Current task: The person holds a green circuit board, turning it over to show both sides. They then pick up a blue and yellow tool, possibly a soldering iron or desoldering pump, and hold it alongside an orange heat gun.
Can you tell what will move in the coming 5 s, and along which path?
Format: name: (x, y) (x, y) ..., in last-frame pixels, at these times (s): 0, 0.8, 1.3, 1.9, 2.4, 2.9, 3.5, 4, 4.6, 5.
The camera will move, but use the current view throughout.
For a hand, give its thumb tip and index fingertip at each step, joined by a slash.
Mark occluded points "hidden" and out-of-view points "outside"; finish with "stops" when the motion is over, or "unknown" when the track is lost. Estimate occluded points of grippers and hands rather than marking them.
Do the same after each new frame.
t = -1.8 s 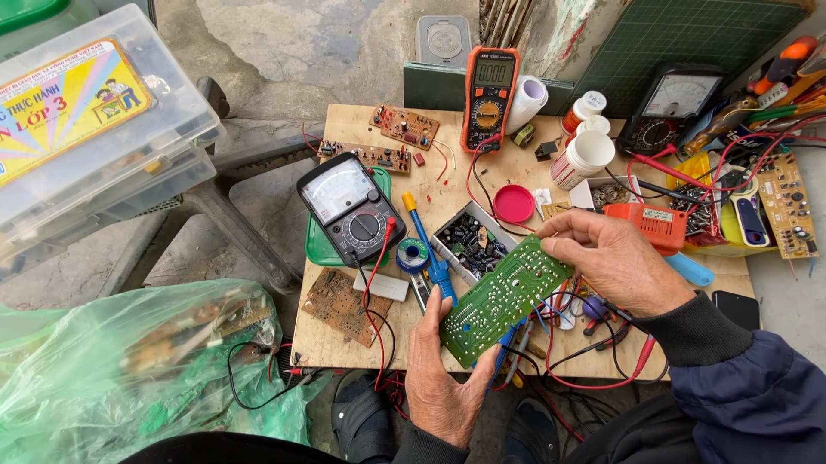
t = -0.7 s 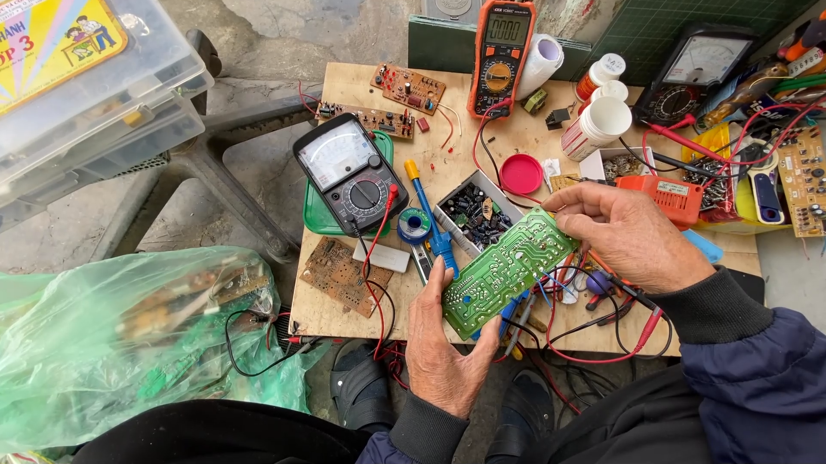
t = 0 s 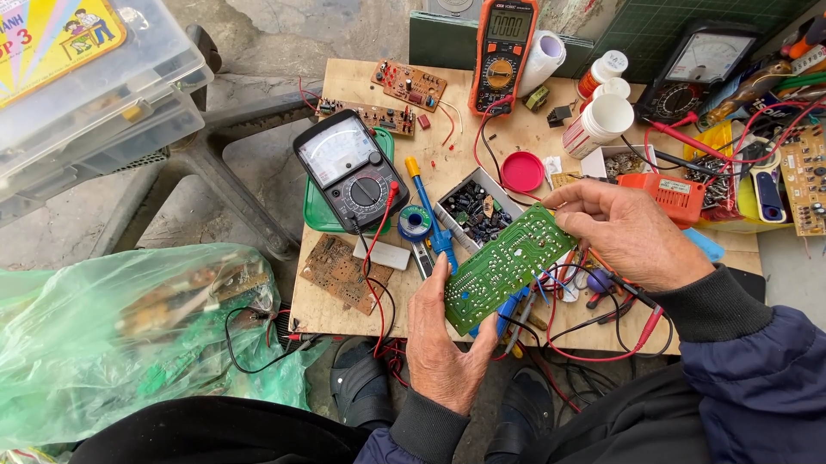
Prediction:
left hand: (487, 311)/(442, 260) (484, 313)/(444, 261) (484, 315)/(445, 261) (487, 315)/(450, 263) (497, 315)/(475, 279) (496, 317)/(488, 287) (498, 317)/(478, 280) (500, 318)/(475, 279) (501, 318)/(469, 276) (500, 319)/(475, 279)

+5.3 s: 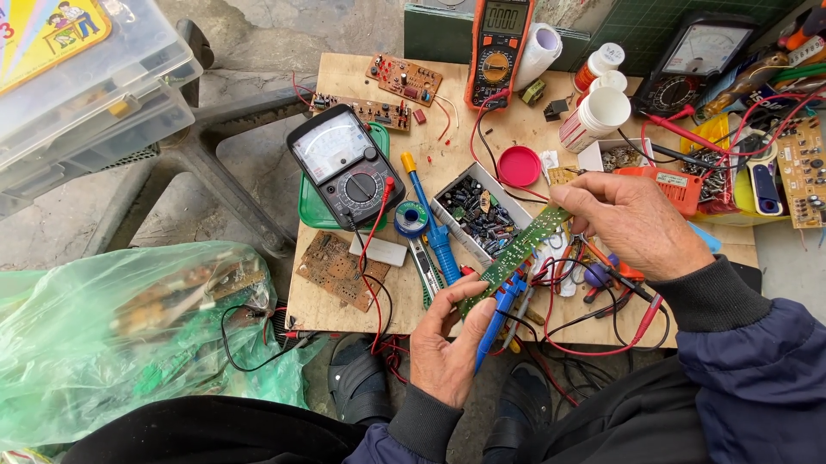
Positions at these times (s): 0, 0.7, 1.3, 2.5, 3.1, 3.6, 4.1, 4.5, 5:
left hand: (488, 308)/(485, 290) (456, 296)/(471, 278) (496, 318)/(492, 282) (502, 319)/(475, 272) (495, 315)/(465, 269) (489, 311)/(458, 268) stops
right hand: (555, 191)/(560, 218) (559, 199)/(558, 217) (564, 191)/(560, 209) (571, 196)/(553, 191) (572, 197)/(554, 190) (570, 198)/(555, 185) (568, 200)/(552, 190) stops

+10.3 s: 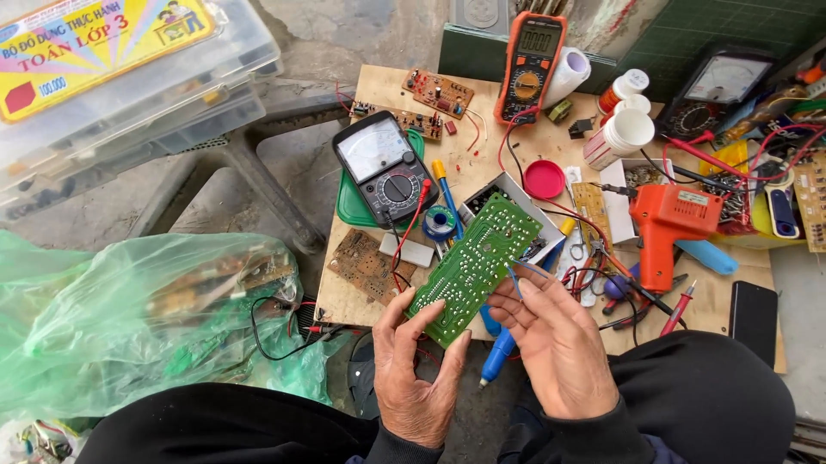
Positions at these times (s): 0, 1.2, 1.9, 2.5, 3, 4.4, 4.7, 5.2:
green circuit board: (474, 269) (504, 280) (486, 272) (488, 272) stops
left hand: (462, 335)/(438, 305) (464, 322)/(470, 313) (479, 330)/(455, 297) stops
right hand: (526, 286)/(514, 262) (537, 285)/(526, 264) (535, 290)/(524, 272) (530, 294)/(521, 275) (522, 298)/(514, 280) (519, 304)/(505, 284) (516, 303)/(504, 284) (521, 300)/(511, 284)

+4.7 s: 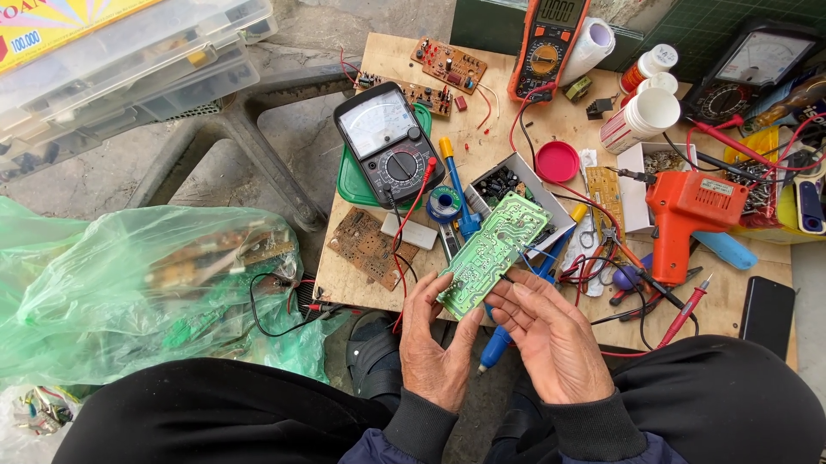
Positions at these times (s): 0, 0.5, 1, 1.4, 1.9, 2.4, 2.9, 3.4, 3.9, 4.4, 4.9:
right hand: (520, 290)/(508, 269) (525, 286)/(516, 270) (526, 288)/(516, 271) (524, 288)/(517, 275) (522, 289)/(516, 273) (516, 291)/(508, 275) (511, 295)/(501, 278) (504, 299)/(492, 282) (505, 299)/(494, 282) (507, 300)/(496, 283) (511, 297)/(502, 281)

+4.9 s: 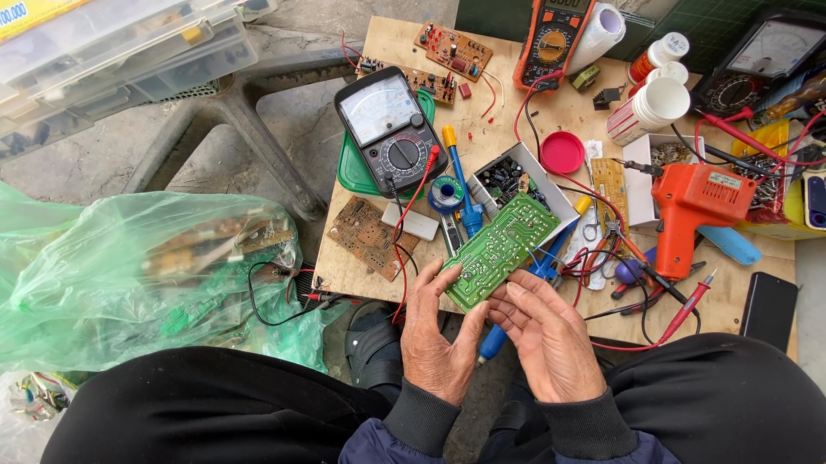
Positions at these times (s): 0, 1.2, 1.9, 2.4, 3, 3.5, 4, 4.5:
left hand: (481, 305)/(456, 268) (481, 305)/(455, 267) (482, 305)/(455, 267) (485, 305)/(453, 265) (487, 307)/(456, 267) (491, 310)/(461, 269) (491, 310)/(464, 270) (490, 314)/(483, 284)

